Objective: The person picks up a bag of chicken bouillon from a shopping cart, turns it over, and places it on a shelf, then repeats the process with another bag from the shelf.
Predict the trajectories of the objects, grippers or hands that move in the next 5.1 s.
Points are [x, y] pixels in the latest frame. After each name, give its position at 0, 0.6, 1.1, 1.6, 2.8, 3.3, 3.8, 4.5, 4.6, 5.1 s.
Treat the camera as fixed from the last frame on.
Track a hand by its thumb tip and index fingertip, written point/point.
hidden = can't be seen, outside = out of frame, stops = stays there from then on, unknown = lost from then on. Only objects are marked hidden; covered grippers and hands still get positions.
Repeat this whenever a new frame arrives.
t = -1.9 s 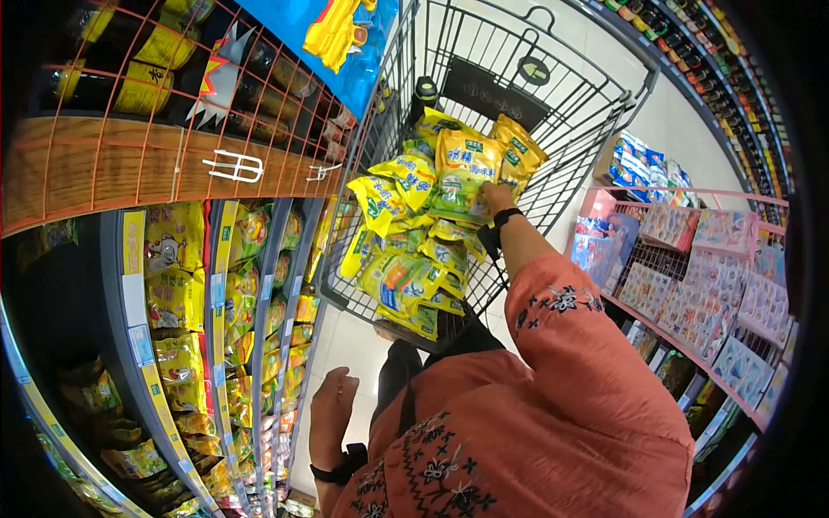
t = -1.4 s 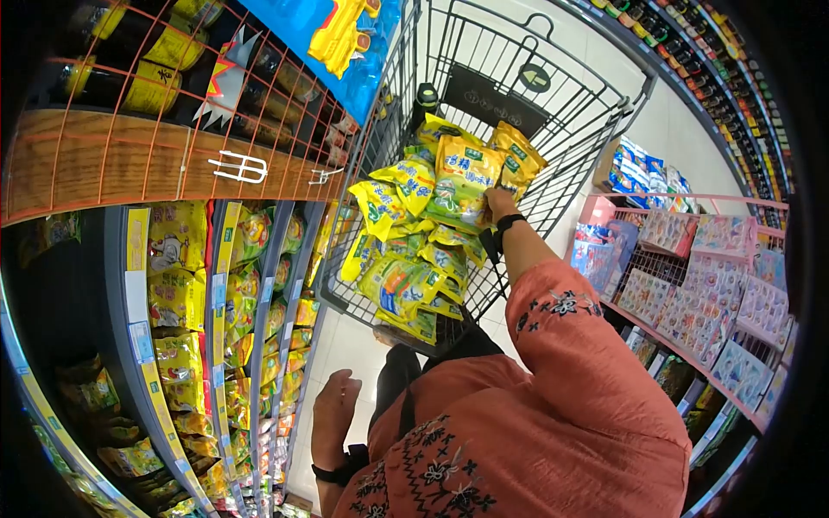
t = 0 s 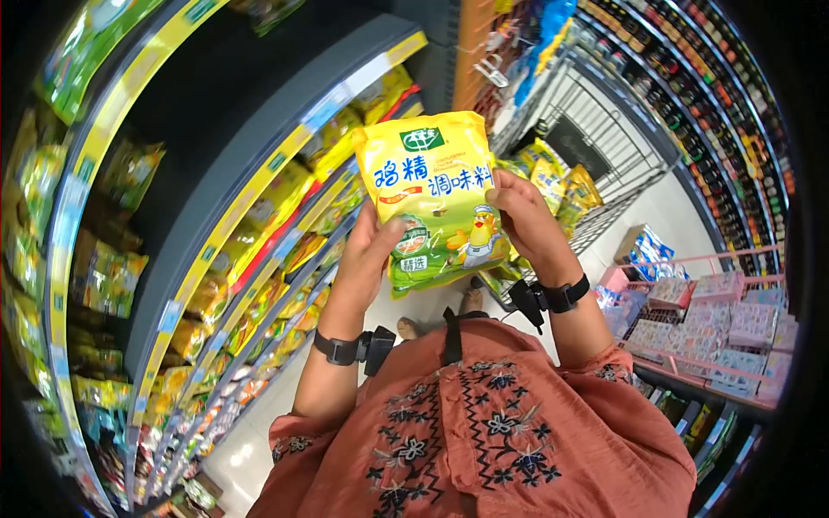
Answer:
yellow-green chicken bouillon bag: [431, 201] [291, 264] [288, 271] [291, 270] [296, 271] [295, 271] [293, 271] stops
left hand: [399, 217]/[398, 187] [269, 288]/[268, 252] [260, 292]/[264, 257] [250, 285]/[265, 255] [258, 319]/[273, 324] [264, 319]/[281, 319] [258, 314]/[275, 320] [254, 307]/[272, 314] stops
right hand: [488, 193]/[478, 191] [330, 225]/[309, 229] [315, 231]/[301, 230] [323, 251]/[314, 228] [331, 250]/[320, 225] [323, 247]/[314, 227] [322, 241]/[312, 226] [318, 233]/[313, 219] stops

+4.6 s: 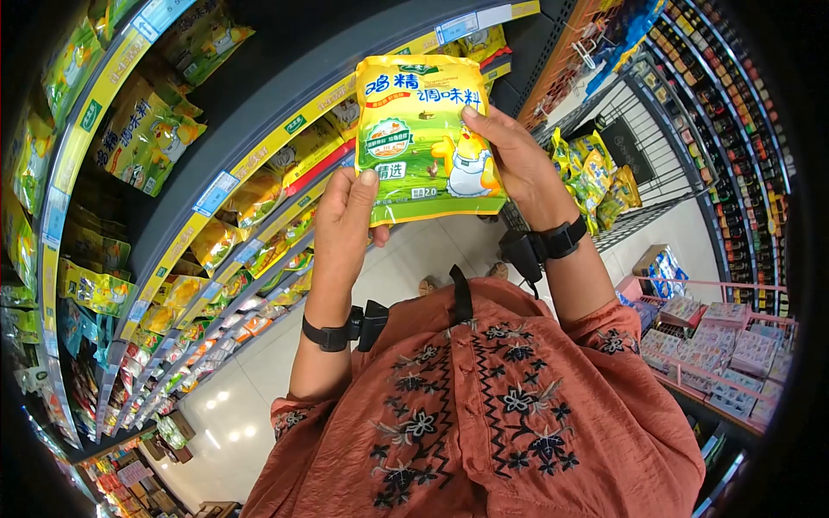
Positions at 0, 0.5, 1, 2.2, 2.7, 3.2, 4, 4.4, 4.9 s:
yellow-green chicken bouillon bag: [426, 136] [427, 136] [435, 137] [395, 111] [372, 113] [373, 113] [367, 90] [303, 52] [252, 54]
left hand: [368, 169]/[377, 189] [369, 168]/[379, 186] [373, 171]/[379, 176] [331, 196]/[327, 178] [302, 206]/[312, 191] [309, 178]/[337, 176] [346, 141]/[362, 142] [263, 181]/[279, 171] [217, 205]/[236, 193]
right hand: [467, 111]/[449, 106] [468, 111]/[449, 106] [472, 110]/[450, 97] [390, 80]/[376, 72] [367, 88]/[350, 82] [398, 58]/[376, 64] [419, 18]/[392, 22] outside [231, 14]/[226, 2]

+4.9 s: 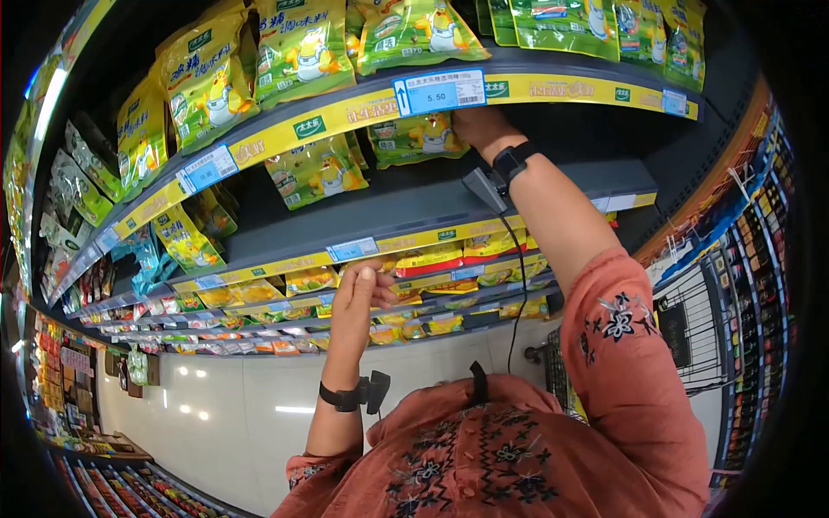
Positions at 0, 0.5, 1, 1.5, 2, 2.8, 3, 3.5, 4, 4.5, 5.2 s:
yellow-green chicken bouillon bag: [414, 129] [401, 134] [415, 132] [414, 119] [396, 122] stops
yellow-green chicken bouillon bag: [642, 346] [642, 346] [642, 346] [642, 346] [642, 346] [642, 346] [640, 354] [627, 358] [630, 357] [643, 353] [613, 320]
left hand: [367, 269]/[381, 265] [377, 178]/[383, 172] [432, 143]/[427, 118] [420, 132]/[411, 108] [568, 324]/[570, 306] [608, 369]/[600, 365] [605, 372]/[595, 372] [592, 381]/[586, 379] [587, 380]/[581, 379] [592, 378]/[582, 377] [599, 322]/[594, 306]
right hand: [435, 103]/[434, 86] [419, 104]/[418, 92] [424, 103]/[420, 92] [450, 142]/[444, 136] [589, 323]/[572, 315] [663, 357]/[659, 357] [645, 363]/[642, 368] [625, 369]/[625, 371] [634, 364]/[629, 371] [652, 354]/[650, 358] [648, 331]/[650, 335]

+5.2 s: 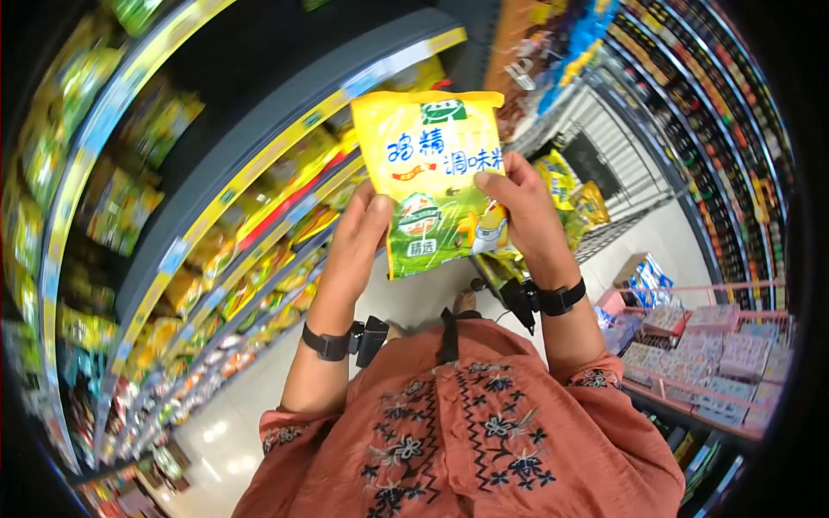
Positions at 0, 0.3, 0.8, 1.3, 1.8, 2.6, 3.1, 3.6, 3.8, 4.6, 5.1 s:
yellow-green chicken bouillon bag: [434, 181] [299, 252] [235, 296] [220, 304] [217, 298] [189, 295] [146, 262] [120, 229] [121, 225] [124, 228] [121, 222]
left hand: [384, 196]/[392, 178] [242, 267]/[272, 251] [178, 322]/[202, 299] [172, 328]/[194, 305] [170, 320]/[196, 301] [144, 322]/[166, 299] [108, 299]/[128, 276] [107, 257]/[107, 248] [105, 252]/[106, 244] [124, 256]/[116, 252] [128, 248]/[116, 248]
right hand: [480, 174]/[492, 176] [323, 233]/[331, 226] [253, 270]/[246, 270] [241, 290]/[237, 274] [254, 289]/[239, 270] [225, 271]/[226, 270] [138, 246]/[140, 237] [101, 209]/[107, 197] [103, 204]/[111, 190] [148, 233]/[145, 201] [146, 221]/[139, 191]

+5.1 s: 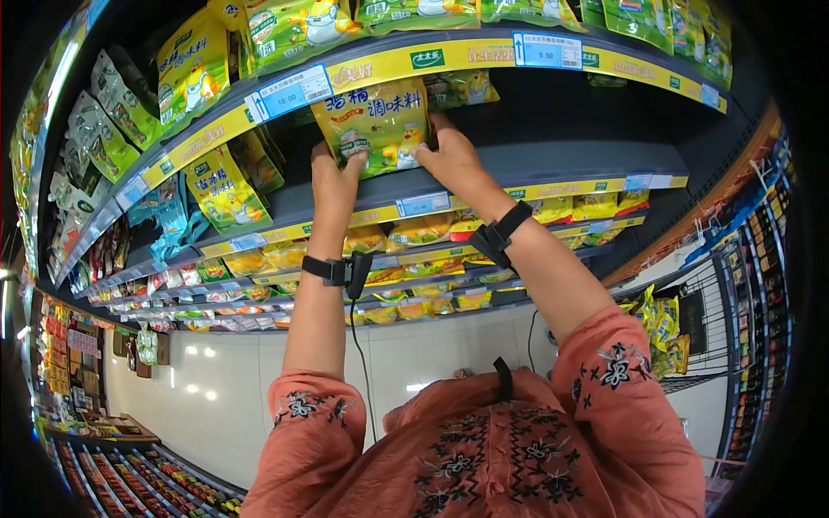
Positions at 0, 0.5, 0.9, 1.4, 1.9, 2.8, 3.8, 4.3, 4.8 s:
yellow-green chicken bouillon bag: [674, 356] [674, 356] [674, 356] [674, 356] [674, 356] [682, 356] [678, 357] [729, 337] [681, 323]
left hand: [364, 156]/[342, 145] [384, 160]/[337, 131] [389, 167]/[323, 130] [386, 167]/[325, 128] [500, 288]/[496, 263] [637, 344]/[631, 332] [641, 349]/[637, 339] [686, 312]/[686, 295] [688, 266]/[684, 276]
right hand: [417, 150]/[425, 119] [412, 155]/[422, 131] [409, 153]/[424, 129] [413, 153]/[428, 127] [606, 258]/[602, 251] [689, 359]/[687, 360] [678, 357]/[675, 360] [743, 345]/[741, 355] [717, 314]/[719, 322]

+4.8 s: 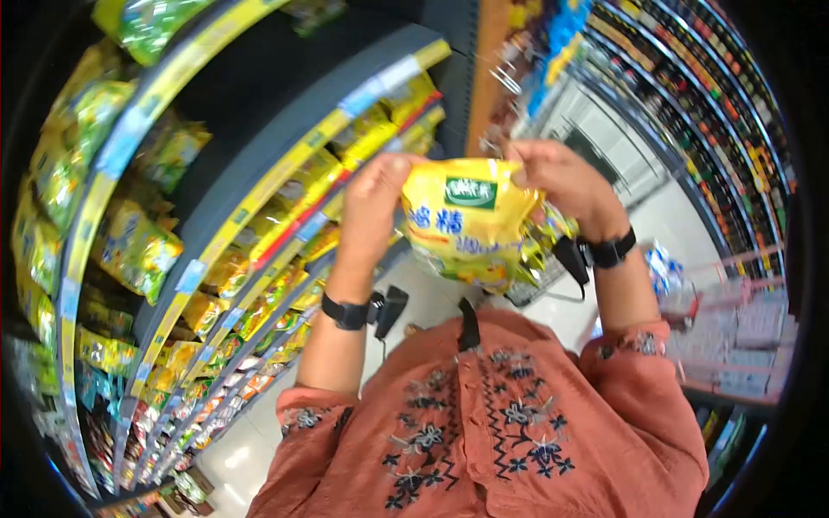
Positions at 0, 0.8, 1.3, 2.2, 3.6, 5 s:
yellow-green chicken bouillon bag: [466, 220] [309, 217] [331, 207] [287, 225] [251, 242] [276, 241]
left hand: [406, 161]/[427, 168] [187, 193]/[217, 177] [298, 229]/[305, 210] [264, 253]/[249, 227] [238, 304]/[238, 275] [261, 288]/[260, 266]
right hand: [514, 178]/[530, 183] [317, 191]/[304, 186] [340, 159]/[322, 177] [329, 256]/[315, 229] [258, 267]/[261, 245] [280, 228]/[275, 224]

